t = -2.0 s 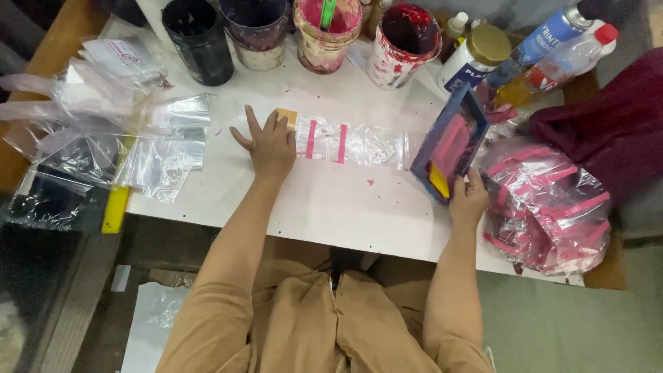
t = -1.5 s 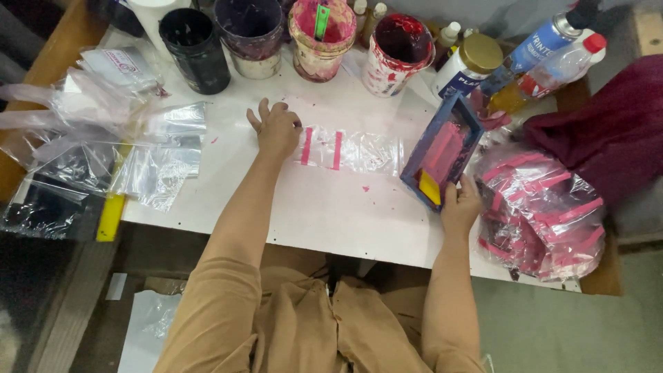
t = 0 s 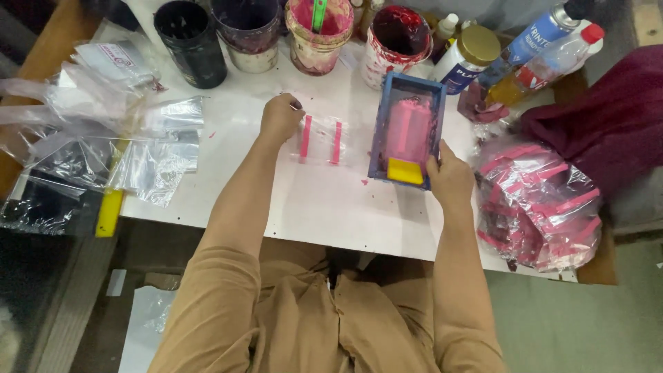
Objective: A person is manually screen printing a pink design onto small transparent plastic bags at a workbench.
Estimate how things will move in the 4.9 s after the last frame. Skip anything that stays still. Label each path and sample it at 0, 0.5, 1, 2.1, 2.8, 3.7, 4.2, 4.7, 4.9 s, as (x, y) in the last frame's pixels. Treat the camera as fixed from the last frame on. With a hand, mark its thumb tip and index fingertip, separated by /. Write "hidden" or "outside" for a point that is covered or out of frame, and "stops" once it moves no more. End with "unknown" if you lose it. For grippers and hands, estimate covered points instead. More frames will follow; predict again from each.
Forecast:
blue screen printing frame: (407, 131) (424, 126) (372, 128) (359, 129) stops
small yellow squeegee: (405, 172) (422, 165) (375, 168) (364, 166) (363, 167) (359, 168) (358, 166) (362, 143) (361, 149)
clear plastic bag with pink stripes: (344, 143) (337, 141) (325, 141) (279, 125) stops
left hand: (303, 116)/(300, 111) (293, 110)/(286, 97) (284, 105)/(268, 92) (332, 175)/(331, 170) (333, 177)/(332, 171) (336, 161)/(337, 115) (333, 168)/(336, 116) stops
right hand: (431, 157)/(440, 139) (446, 157)/(453, 142) (397, 152)/(403, 135) (382, 151)/(389, 136) (379, 154)/(387, 139) (362, 180)/(359, 164) (365, 174)/(360, 163) (370, 145)/(363, 143) (369, 153)/(367, 153)

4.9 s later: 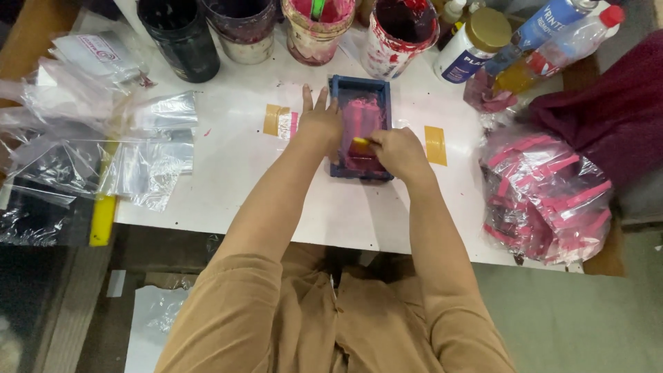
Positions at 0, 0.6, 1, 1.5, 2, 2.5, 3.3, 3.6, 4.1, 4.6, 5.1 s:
small yellow squeegee: (365, 143) (368, 105) (367, 105) (363, 107) (359, 117) (358, 136) (368, 109) (364, 102) (363, 110) (361, 112) (358, 114)
left hand: (334, 165)/(340, 112) (337, 166)/(341, 111) (338, 166)/(339, 109) (335, 167)/(339, 109) (338, 166)/(342, 102) (335, 164)/(337, 109) (335, 142)/(338, 116) (331, 148)/(338, 113) (334, 133)/(342, 109) (326, 138)/(344, 111) (330, 162)/(339, 108)
right hand: (374, 147)/(372, 147) (373, 108)/(369, 101) (373, 108)/(368, 102) (368, 110)/(362, 107) (369, 123)/(365, 127) (371, 140)/(363, 141) (376, 110)/(372, 109) (371, 104)/(368, 101) (370, 114)/(364, 112) (369, 115)/(360, 112) (367, 114)/(360, 119)

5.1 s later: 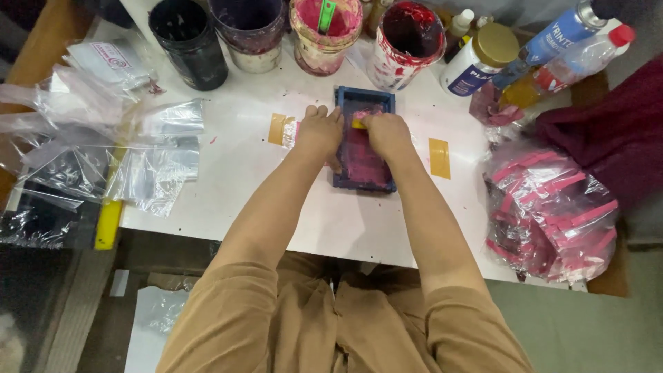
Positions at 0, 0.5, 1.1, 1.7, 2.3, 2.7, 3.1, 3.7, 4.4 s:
small yellow squeegee: (362, 123) (361, 165) (362, 163) (371, 127) (372, 116) (369, 117) (367, 124) (367, 178) (373, 181)
left hand: (332, 171)/(343, 118) (335, 174)/(339, 119) (343, 134)/(342, 112) (341, 135)/(341, 116) (338, 163)/(346, 118) (339, 157)/(346, 118) (336, 145)/(345, 117) (338, 136)/(343, 108) (292, 125)/(290, 110)
right hand: (370, 123)/(363, 128) (375, 170)/(369, 174) (370, 167)/(368, 171) (378, 131)/(371, 124) (377, 118)/(370, 114) (376, 118)/(369, 117) (376, 127)/(370, 130) (381, 181)/(370, 174) (395, 175)/(400, 169)

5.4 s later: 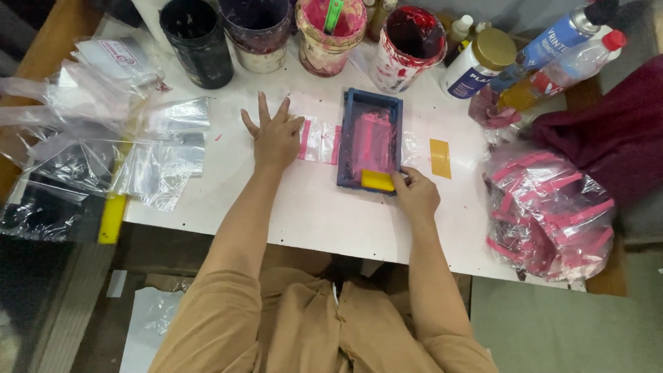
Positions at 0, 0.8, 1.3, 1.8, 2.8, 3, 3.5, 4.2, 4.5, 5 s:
blue screen printing frame: (370, 141) (371, 141) (372, 140) (372, 139) (372, 138) (373, 137) (384, 135) (438, 131) (422, 132) (409, 150)
small yellow squeegee: (377, 181) (378, 182) (380, 181) (380, 180) (380, 180) (380, 180) (393, 178) (447, 190) (439, 189) (417, 193)
clear plastic bag with pink stripes: (331, 144) (331, 144) (331, 144) (331, 144) (331, 144) (331, 144) (331, 144) (331, 144) (355, 143) (353, 145)
left hand: (296, 125)/(304, 121) (293, 127)/(302, 119) (293, 127)/(302, 118) (292, 127)/(301, 119) (292, 128)/(302, 118) (291, 128)/(301, 118) (291, 129)/(301, 118) (294, 126)/(294, 120) (292, 122)/(291, 119) (287, 124)/(281, 97)
right hand: (392, 173)/(397, 171) (394, 173)/(397, 172) (396, 172)/(398, 171) (397, 172)/(399, 172) (396, 172)/(398, 171) (397, 172)/(398, 172) (407, 172)/(405, 170) (442, 178)/(437, 176) (434, 176)/(432, 174) (432, 184)/(431, 182)

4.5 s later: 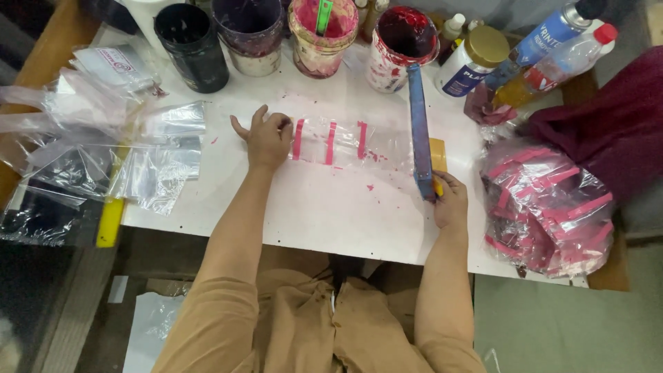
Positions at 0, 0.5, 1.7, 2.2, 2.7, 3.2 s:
blue screen printing frame: (420, 132) (407, 149) (395, 152) stops
small yellow squeegee: (438, 188) (417, 192) (405, 190) stops
left hand: (290, 126)/(289, 122) (285, 127)/(278, 101) stops
right hand: (433, 175)/(431, 173) (431, 183)/(430, 181) (421, 182)/(422, 179) stops

